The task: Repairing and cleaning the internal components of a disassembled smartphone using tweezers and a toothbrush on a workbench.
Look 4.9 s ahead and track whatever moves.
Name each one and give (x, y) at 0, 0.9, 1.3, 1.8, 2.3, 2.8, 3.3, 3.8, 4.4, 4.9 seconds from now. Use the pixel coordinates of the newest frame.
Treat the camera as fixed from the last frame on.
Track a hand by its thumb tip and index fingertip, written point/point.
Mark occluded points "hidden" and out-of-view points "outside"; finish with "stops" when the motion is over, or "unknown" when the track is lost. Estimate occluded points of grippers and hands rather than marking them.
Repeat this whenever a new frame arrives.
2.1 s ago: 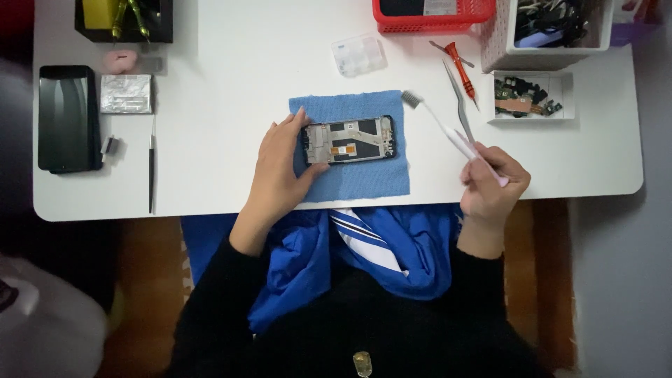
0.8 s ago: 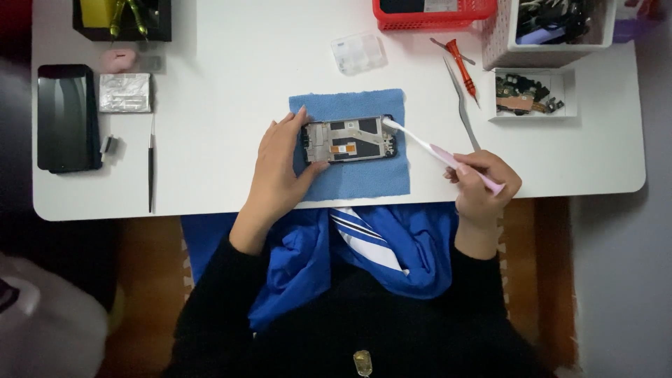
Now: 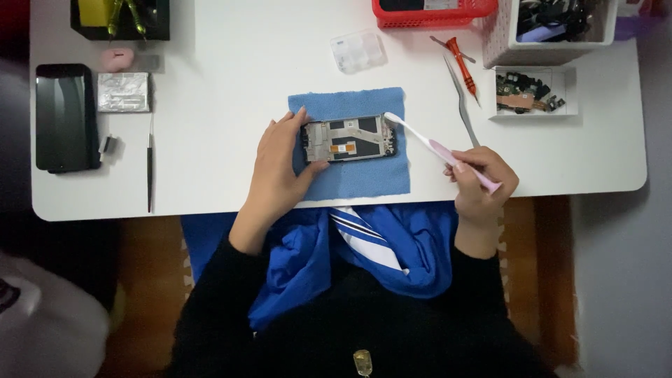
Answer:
pink and white toothbrush: (442, 151) (445, 157) (450, 162) (445, 161) (452, 162) (454, 168) stops
right hand: (461, 159)/(455, 160) (466, 163)/(462, 165) (470, 165)/(467, 167) (466, 167)/(462, 167) (472, 166)/(469, 168) (473, 169)/(470, 171) (479, 174)/(475, 174) stops

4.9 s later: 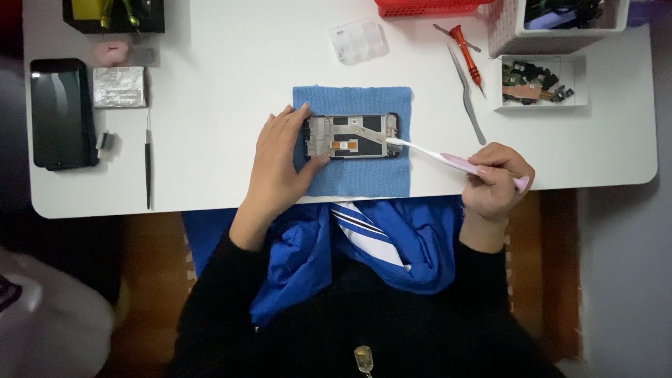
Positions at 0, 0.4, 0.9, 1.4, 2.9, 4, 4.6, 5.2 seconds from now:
pink and white toothbrush: (457, 162) (457, 163) (460, 159) (464, 162) (465, 162) (457, 154) (454, 155) (442, 153)
right hand: (481, 169)/(477, 167) (480, 169)/(477, 167) (486, 169)/(484, 167) (493, 169)/(491, 168) (490, 168)/(485, 163) (475, 161)/(473, 162) (473, 162)/(472, 161) (462, 159)/(458, 160)

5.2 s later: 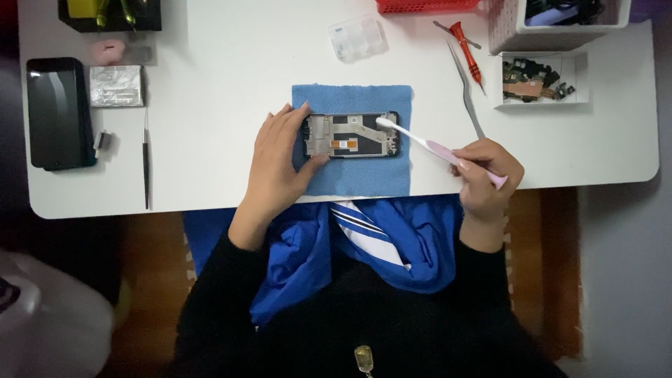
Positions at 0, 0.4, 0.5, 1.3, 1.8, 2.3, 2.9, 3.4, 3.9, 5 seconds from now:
pink and white toothbrush: (441, 151) (445, 157) (448, 161) (421, 166) (412, 167) (406, 165) (416, 166) (434, 161) (429, 164) (434, 159)
right hand: (462, 158)/(457, 159) (466, 165)/(462, 164) (470, 167)/(468, 168) (441, 174)/(436, 167) (433, 174)/(429, 166) (426, 174)/(422, 165) (435, 174)/(429, 163) (439, 171)/(434, 163) (449, 167)/(445, 162) (457, 165)/(450, 160)

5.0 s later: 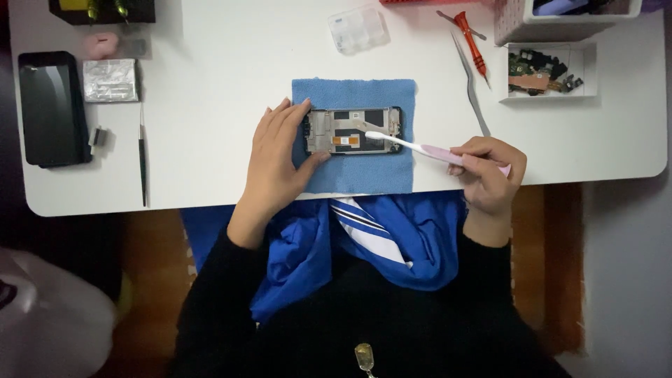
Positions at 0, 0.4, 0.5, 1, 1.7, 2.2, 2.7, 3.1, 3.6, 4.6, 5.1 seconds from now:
right hand: (461, 160)/(454, 155) (467, 162)/(462, 157) (469, 164)/(465, 160) (479, 168)/(476, 162) (477, 148)/(465, 148) (465, 149)/(452, 150) (464, 155)/(453, 158) (459, 147)/(446, 151) (462, 143)/(448, 150) (478, 147)/(466, 159) (476, 147)/(463, 150)

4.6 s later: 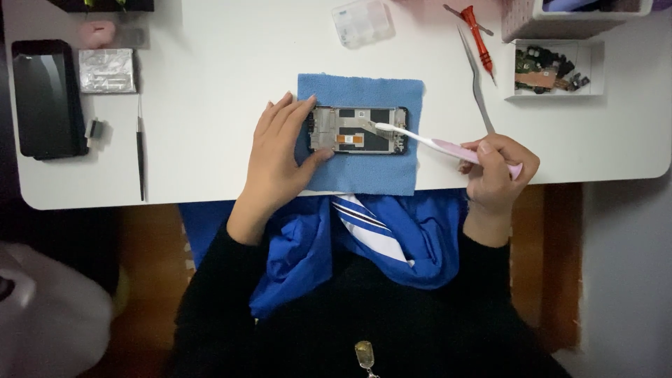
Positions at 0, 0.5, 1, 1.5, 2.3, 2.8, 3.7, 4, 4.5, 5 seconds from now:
pink and white toothbrush: (447, 147) (448, 144) (409, 136) (410, 135) (427, 130) (382, 141) (371, 138) (376, 137) (388, 153) (390, 153)
left hand: (328, 155)/(313, 100) (330, 154)/(313, 101) (331, 154)/(316, 98) (330, 153)/(312, 96) (329, 154)/(310, 98) (328, 156)/(294, 88) (329, 156)/(294, 88) (330, 156)/(296, 88) (330, 157)/(299, 91) (330, 157)/(301, 91)
right hand: (483, 144)/(470, 156) (480, 144)/(467, 147) (431, 142)/(424, 134) (435, 134)/(424, 138) (443, 130)/(435, 144) (405, 131)/(397, 142) (396, 137)/(385, 139) (402, 138)/(392, 143) (409, 144)/(399, 150) (411, 143)/(400, 150)

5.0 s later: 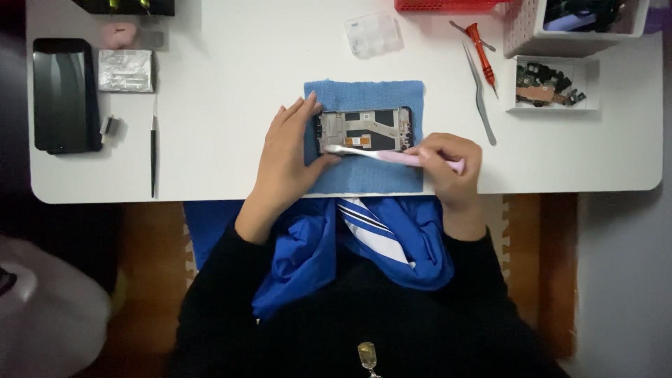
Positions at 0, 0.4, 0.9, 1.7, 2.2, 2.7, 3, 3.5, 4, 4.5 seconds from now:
pink and white toothbrush: (395, 156) (398, 156) (397, 147) (391, 147) (387, 142) (399, 137) (402, 141) (387, 139) (381, 143) (388, 139)
right hand: (416, 147)/(405, 154) (419, 147)/(410, 152) (419, 140)/(410, 150) (410, 143)/(404, 149) (404, 146)/(399, 145) (424, 137)/(414, 141) (422, 140)/(415, 144) (406, 145)/(401, 143) (401, 148)/(394, 146) (410, 141)/(402, 142)

